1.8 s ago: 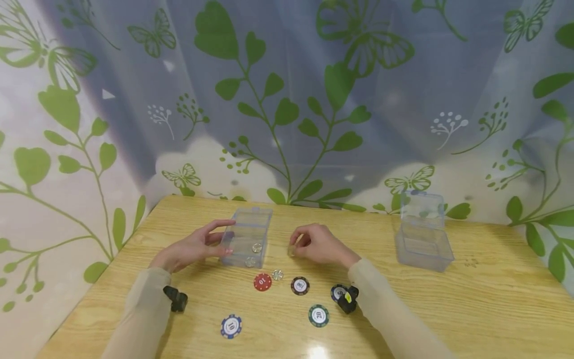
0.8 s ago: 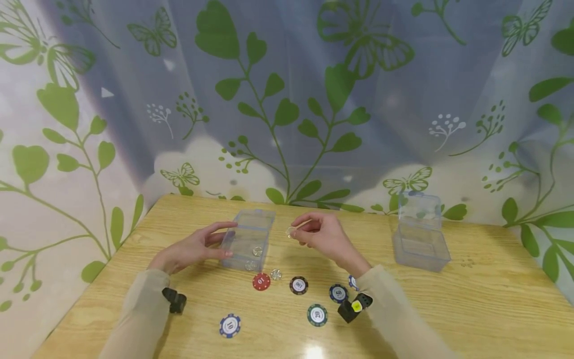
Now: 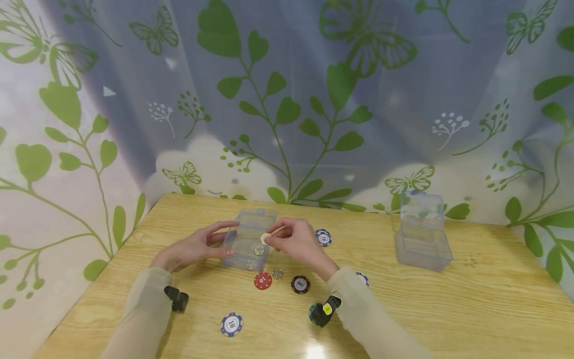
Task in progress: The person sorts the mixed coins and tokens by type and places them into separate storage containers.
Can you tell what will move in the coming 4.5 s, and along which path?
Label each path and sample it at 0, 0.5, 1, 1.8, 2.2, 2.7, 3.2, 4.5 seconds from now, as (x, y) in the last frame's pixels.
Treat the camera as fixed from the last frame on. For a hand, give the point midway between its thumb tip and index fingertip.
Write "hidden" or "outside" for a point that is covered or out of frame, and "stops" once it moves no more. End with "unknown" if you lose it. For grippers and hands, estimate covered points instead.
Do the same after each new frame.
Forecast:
small gold coin: (265, 238) (258, 240) (251, 242) hidden hidden hidden hidden hidden
right hand: (267, 234) (260, 235) (253, 237) (253, 240) (259, 234) (274, 240) (281, 261) (279, 268)

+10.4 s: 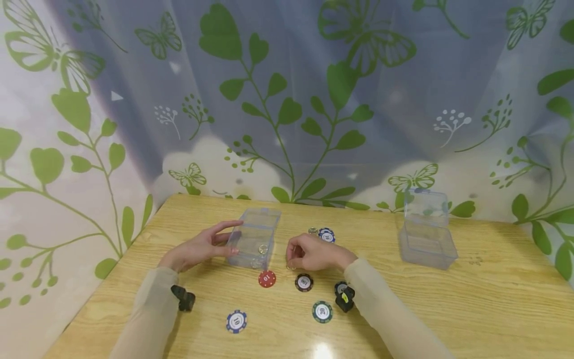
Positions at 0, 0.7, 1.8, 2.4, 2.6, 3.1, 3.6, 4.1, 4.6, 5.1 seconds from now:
small gold coin: (291, 266) (289, 260) (282, 242) (261, 239) (257, 241) (256, 241) hidden hidden hidden hidden
right hand: (289, 260) (293, 255) (286, 235) (267, 234) (263, 235) (261, 235) (262, 236) (289, 220) (311, 225) (310, 229)

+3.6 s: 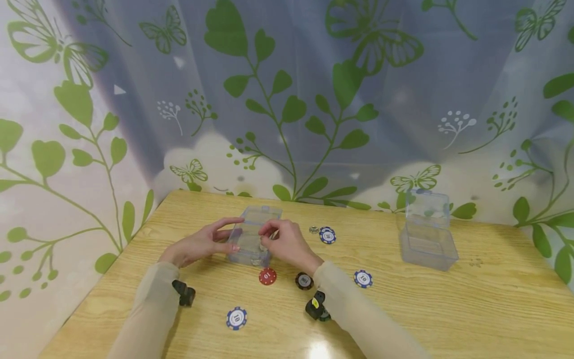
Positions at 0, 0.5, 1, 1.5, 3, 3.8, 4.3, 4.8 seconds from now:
right hand: (263, 233) (291, 219) (312, 224) (311, 228) (312, 227) (310, 227) stops

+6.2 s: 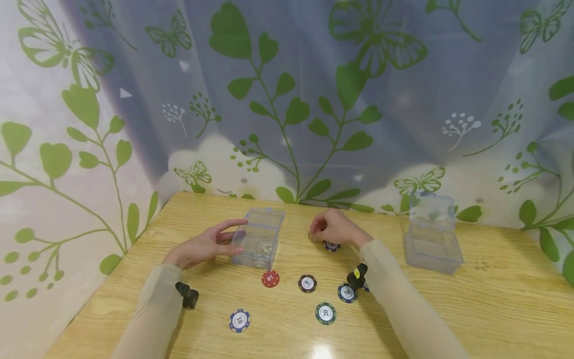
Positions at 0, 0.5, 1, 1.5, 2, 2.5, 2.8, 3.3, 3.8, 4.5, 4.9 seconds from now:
small gold coin: (312, 236) (307, 234) (295, 228) (271, 234) (263, 237) (260, 239) hidden hidden hidden hidden hidden
right hand: (310, 234) (307, 230) (295, 225) (274, 231) (266, 233) (264, 235) (264, 235) (271, 234) (297, 254) (319, 263) (314, 275)

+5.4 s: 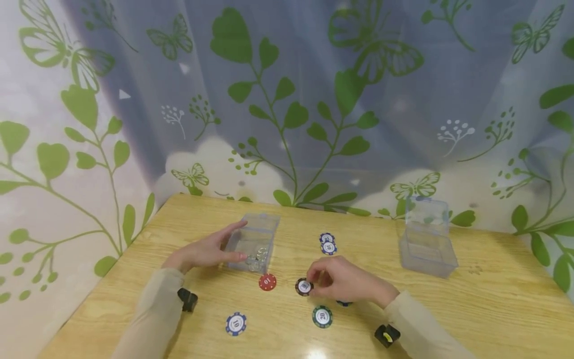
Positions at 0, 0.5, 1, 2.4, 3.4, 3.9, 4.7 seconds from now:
black poker chip: (304, 286) (305, 286) (304, 285) (307, 277) (299, 251) (296, 248) (326, 261)
right hand: (308, 285) (303, 285) (302, 282) (306, 270) (302, 245) (298, 242) (326, 253)

